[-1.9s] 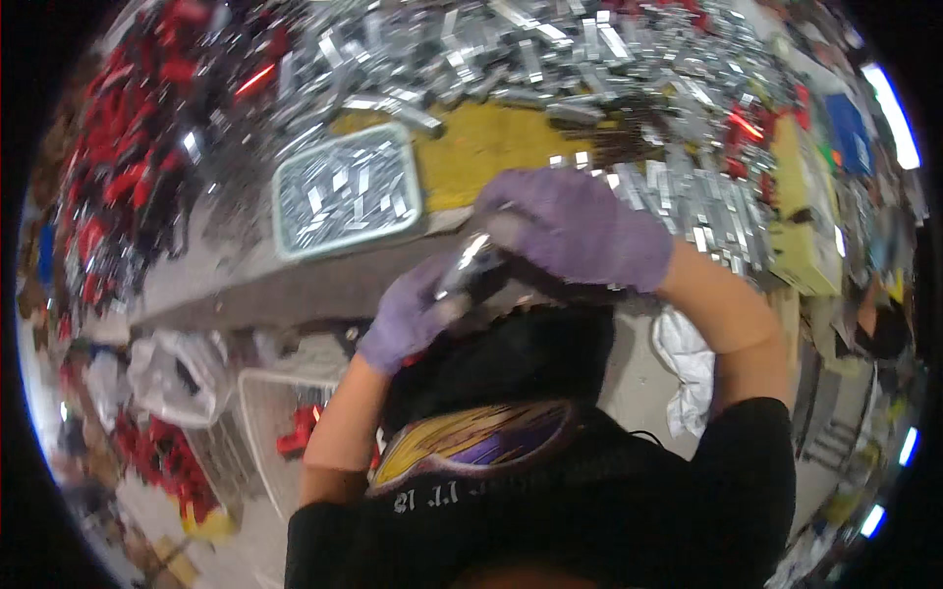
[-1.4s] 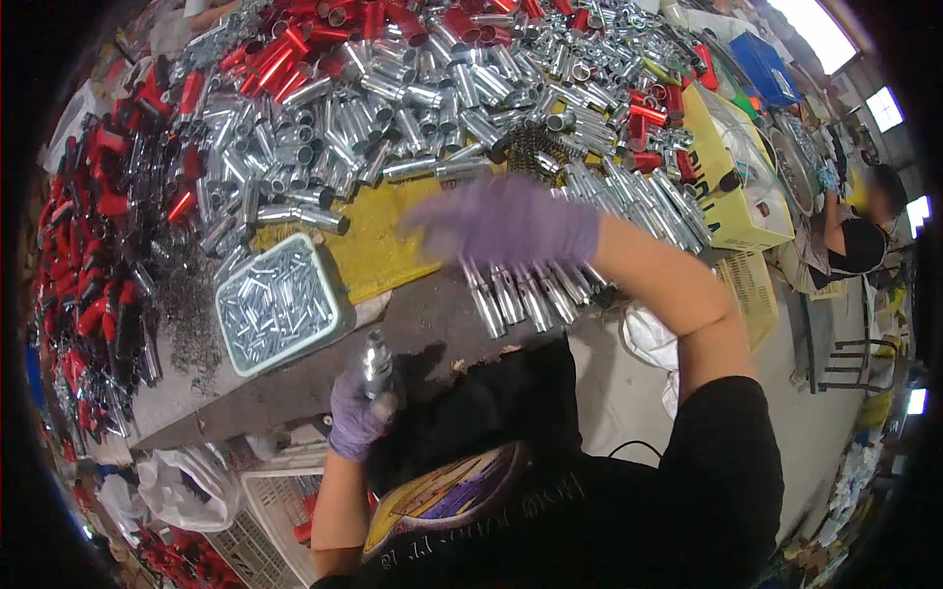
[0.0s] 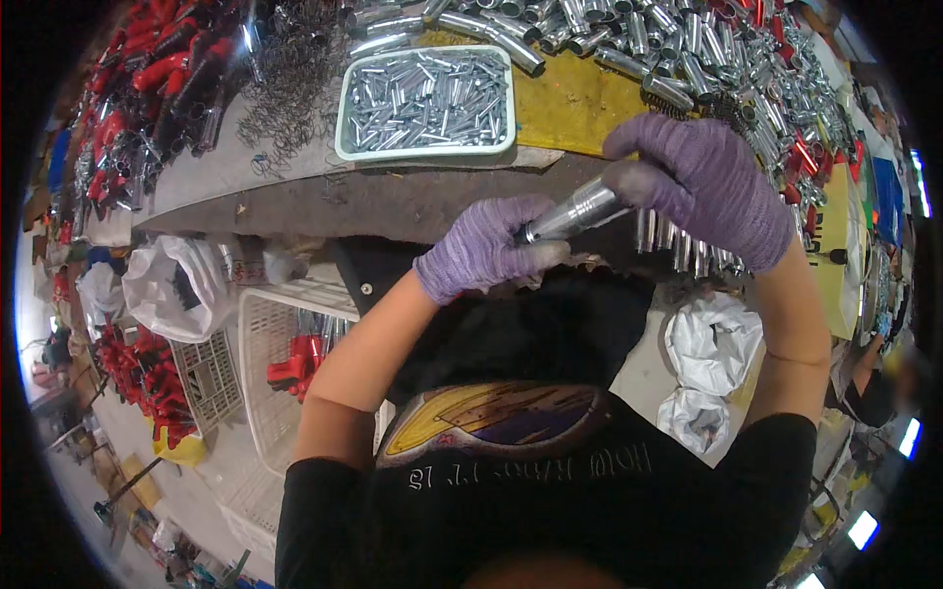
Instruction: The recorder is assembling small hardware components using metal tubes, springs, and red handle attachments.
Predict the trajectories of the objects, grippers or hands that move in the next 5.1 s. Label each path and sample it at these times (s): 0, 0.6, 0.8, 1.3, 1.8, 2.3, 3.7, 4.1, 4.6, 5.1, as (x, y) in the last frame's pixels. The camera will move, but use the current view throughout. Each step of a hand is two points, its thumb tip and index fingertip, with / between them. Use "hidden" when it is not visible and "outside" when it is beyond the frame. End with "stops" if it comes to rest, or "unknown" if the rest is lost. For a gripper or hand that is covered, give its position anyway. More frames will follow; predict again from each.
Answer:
red-handled tool with chrome barrel: (542, 230) (553, 238) (552, 237) (539, 249) (542, 361) hidden (569, 310) (567, 293) (560, 270) hidden
short chrome end cap: (604, 197) (603, 236) (609, 231) (605, 237) (576, 374) hidden hidden hidden hidden hidden
left hand: (564, 252)/(557, 235) (569, 267)/(562, 234) (567, 269)/(563, 234) (559, 274)/(561, 232) (547, 387)/(568, 350) (563, 413)/(612, 376) (559, 291)/(569, 298) (553, 276)/(565, 284) (549, 293)/(549, 280) (576, 293)/(577, 279)
right hand: (626, 205)/(609, 155) (631, 245)/(613, 199) (628, 250)/(631, 192) (587, 281)/(605, 217) (587, 404)/(564, 358) (574, 487)/(547, 474) (558, 326)/(567, 293) (554, 309)/(564, 277) (548, 281)/(564, 261) (588, 313)/(572, 295)

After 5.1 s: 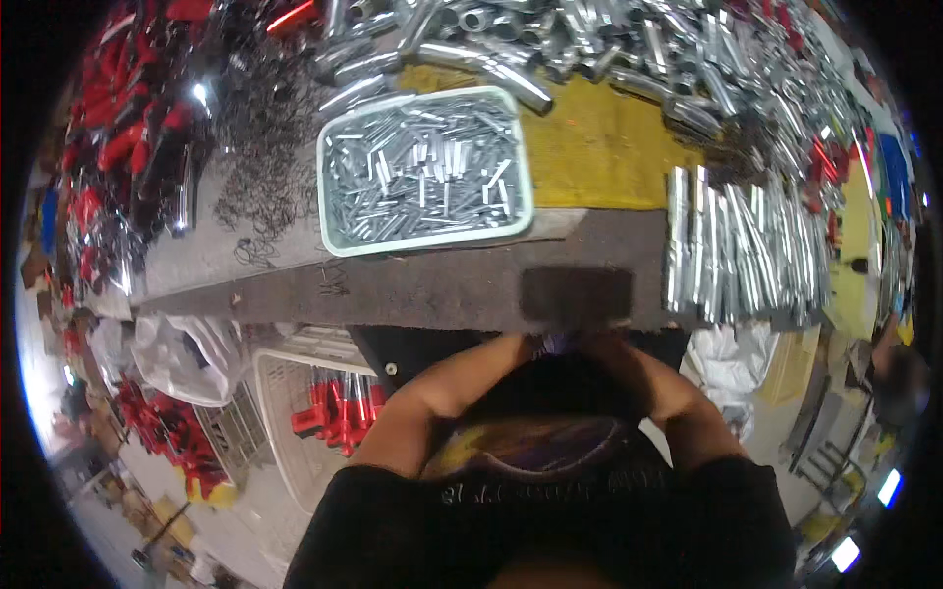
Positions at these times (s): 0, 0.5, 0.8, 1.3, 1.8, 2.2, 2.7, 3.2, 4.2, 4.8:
red-handled tool with chrome barrel: hidden hidden hidden hidden (560, 339) (516, 371) (358, 435) (335, 398) hidden hidden
stepped steel inner rod: (676, 239) (676, 239) (676, 239) (676, 239) hidden hidden hidden hidden (679, 214) (570, 222)
left hand: (599, 336)/(598, 317) (594, 325)/(592, 305) (585, 325)/(583, 302) (573, 337)/(567, 322) (535, 271)/(554, 256) (364, 322)/(398, 312) (344, 416)/(338, 401) (355, 397)/(344, 392) (381, 364)/(385, 343) (586, 317)/(583, 217)
right hand: (614, 365)/(596, 341) (585, 357)/(576, 334) (575, 366)/(569, 342) (522, 329)/(519, 310) (576, 374)/(560, 346) (583, 369)/(552, 362) (457, 412)/(446, 384) (480, 402)/(473, 382) (672, 184)/(699, 159) (587, 212)/(554, 103)

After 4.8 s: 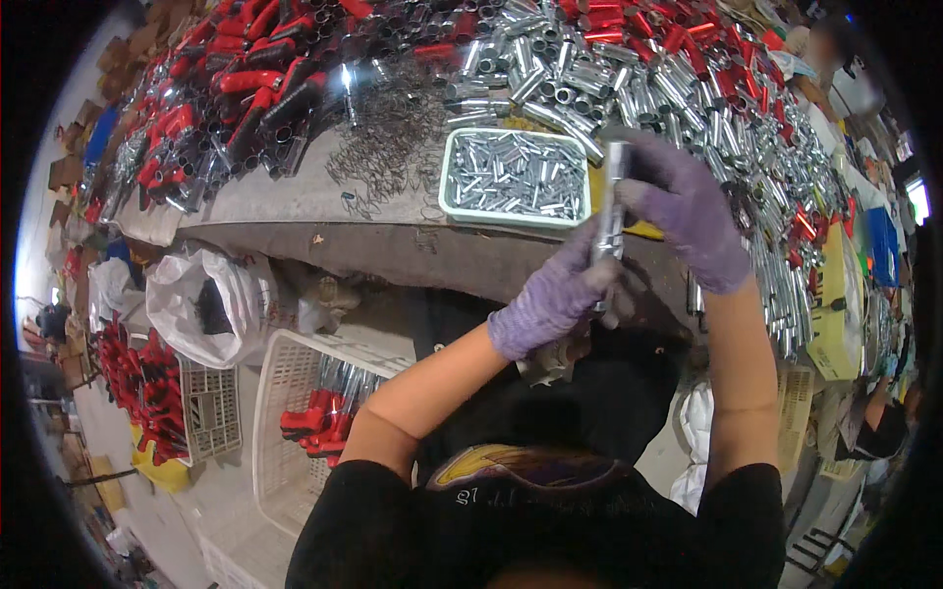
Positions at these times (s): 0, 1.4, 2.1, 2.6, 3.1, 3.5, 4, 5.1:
stepped steel inner rod: (610, 221) (384, 178) (449, 268) (532, 310) hidden hidden hidden hidden
long chrome barrel tube: hidden (356, 32) (510, 153) (529, 315) (488, 273) (487, 273) (510, 305) (444, 329)
small steel pin: hidden hidden hidden hidden (529, 188) (492, 275) hidden hidden
left hand: (624, 262)/(617, 222) (382, 205)/(373, 187) (410, 256)/(453, 261) (521, 324)/(536, 299) (487, 304)/(501, 283) (494, 302)/(498, 283) (515, 335)/(497, 292) (453, 346)/(452, 349)
right hand: (630, 175)/(614, 136) (345, 51)/(372, 38) (541, 80)/(536, 75) (532, 248)/(540, 241) (530, 197)/(535, 175) (506, 273)/(514, 255) (513, 296)/(513, 252) (640, 88)/(636, 79)

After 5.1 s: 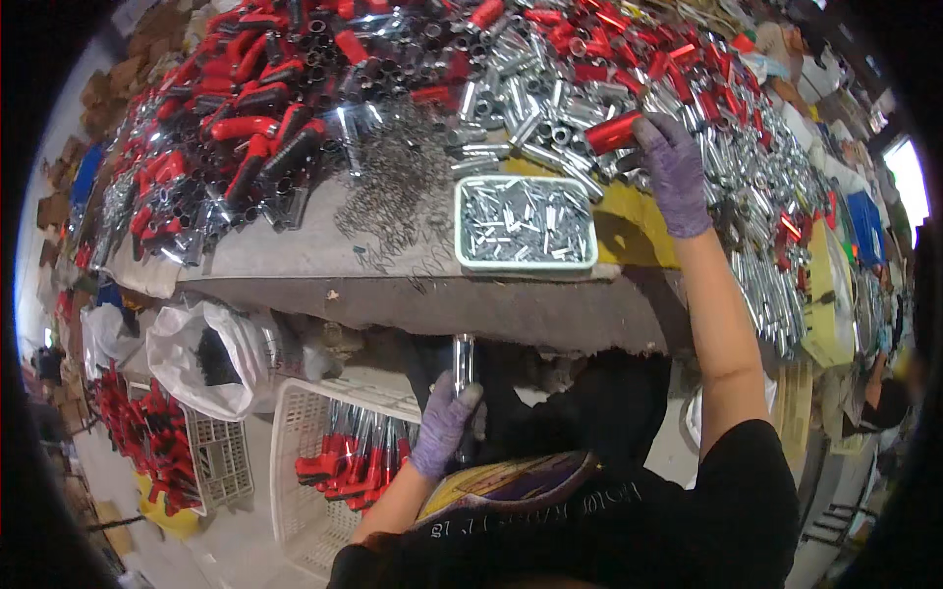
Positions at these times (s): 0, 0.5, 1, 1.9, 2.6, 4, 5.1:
long chrome barrel tube: (464, 371) (504, 382) (542, 391) (535, 310) (525, 282) (490, 294) (579, 320)
red metal sleeve: (614, 133) (663, 238) (572, 376) (552, 293) (566, 258) (490, 262) (627, 317)
dark coil spring: hidden hidden hidden (704, 212) (666, 219) (480, 222) hidden
red and black pistol handle: hidden hidden hidden hidden hidden (357, 30) (706, 314)
left hand: (475, 387)/(472, 388) (504, 398)/(505, 396) (555, 416)/(549, 395) (548, 327)/(537, 272) (553, 298)/(536, 255) (513, 297)/(500, 270) (594, 342)/(583, 300)
right hand: (635, 127)/(628, 115) (691, 258)/(701, 199) (584, 398)/(588, 359) (699, 222)/(702, 211) (702, 214)/(691, 193) (419, 55)/(384, 24) (696, 341)/(697, 300)

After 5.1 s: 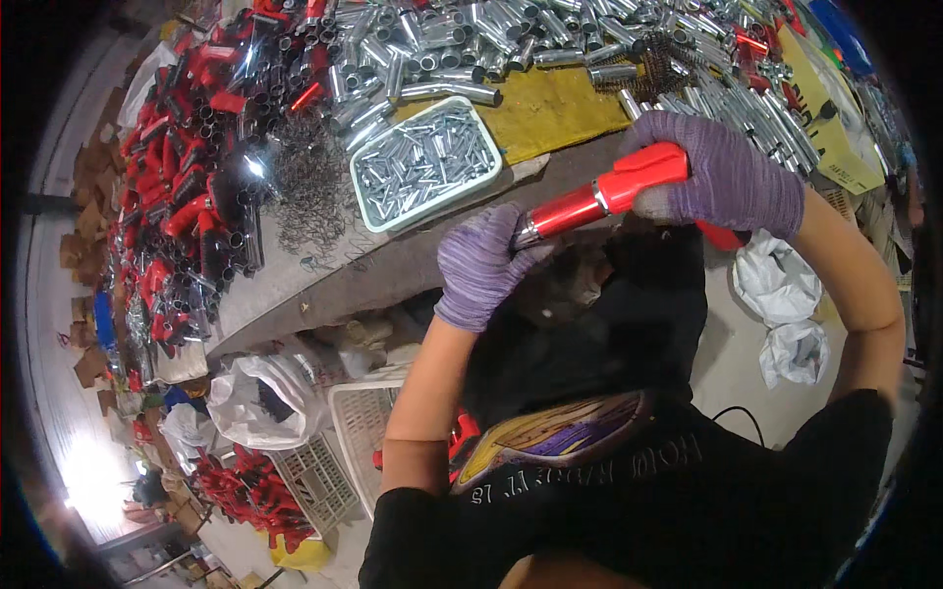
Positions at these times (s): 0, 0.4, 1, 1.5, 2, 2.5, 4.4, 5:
long chrome barrel tube: (523, 233) (518, 228) (501, 238) (507, 252) (511, 264) (501, 261) (530, 248) (548, 243)
red metal sleeve: (563, 212) (560, 214) (544, 232) (547, 253) (552, 264) (559, 272) hidden hidden
red and black pistol handle: (651, 174) (655, 195) (632, 226) (632, 261) (631, 278) (629, 287) hidden (552, 281)
tapered chrome sleeve: hidden hidden hidden hidden hidden hidden outside (578, 155)
left hand: (551, 249)/(519, 210) (540, 242)/(522, 206) (505, 252)/(499, 221) (512, 259)/(515, 232) (516, 276)/(519, 250) (530, 272)/(526, 248) (575, 264)/(560, 257) (566, 242)/(565, 231)
right hand: (648, 213)/(633, 160) (634, 210)/(631, 188) (630, 243)/(618, 201) (629, 292)/(620, 277) (638, 277)/(637, 245) (636, 315)/(635, 283) (629, 1)/outside (575, 156)/(559, 126)

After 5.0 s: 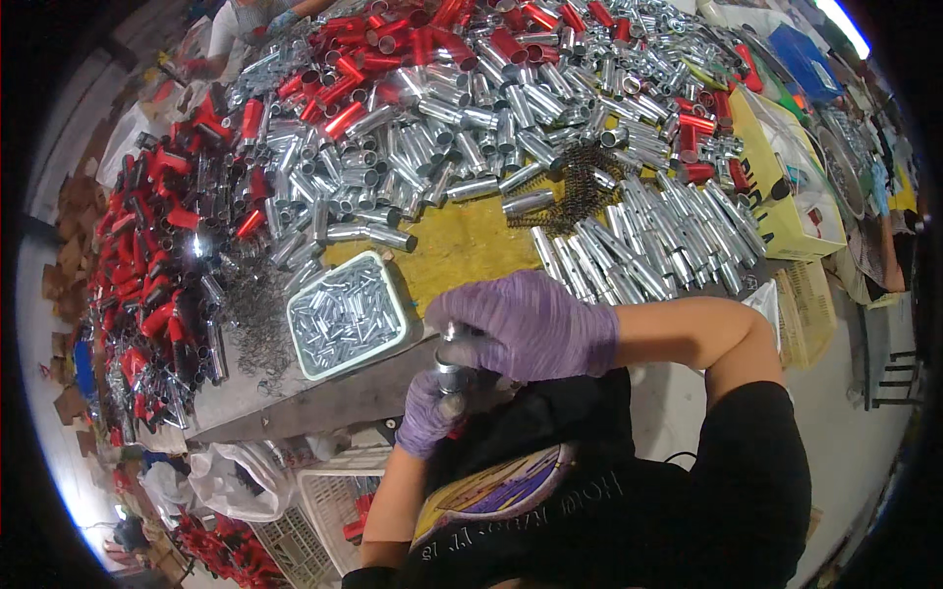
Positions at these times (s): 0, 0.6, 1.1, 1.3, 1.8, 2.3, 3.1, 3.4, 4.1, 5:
long chrome barrel tube: (452, 398) (465, 389) (450, 395) (451, 388) (446, 371) (454, 371) (474, 387) (476, 383) (479, 389) (454, 421)
tapered chrome sleeve: (455, 350) (459, 344) (451, 360) (460, 348) (443, 334) (456, 333) (490, 371) (496, 363) (500, 373) (468, 405)
short chrome end cap: hidden hidden hidden hidden hidden (722, 148) (495, 363) (491, 365) (509, 370) (490, 390)
left hand: (462, 404)/(473, 377) (483, 399)/(483, 366) (471, 392)/(471, 386) (465, 392)/(461, 384) (461, 391)/(464, 373) (476, 387)/(467, 365) (501, 398)/(499, 361) (503, 397)/(501, 359) (507, 405)/(500, 368) (487, 433)/(473, 406)
right hand: (451, 354)/(440, 319) (451, 340)/(444, 301) (450, 364)/(440, 330) (454, 361)/(444, 321) (722, 169)/(724, 162) (709, 148)/(715, 143) (500, 385)/(495, 336) (509, 381)/(488, 330) (527, 374)/(511, 323) (505, 431)/(503, 365)

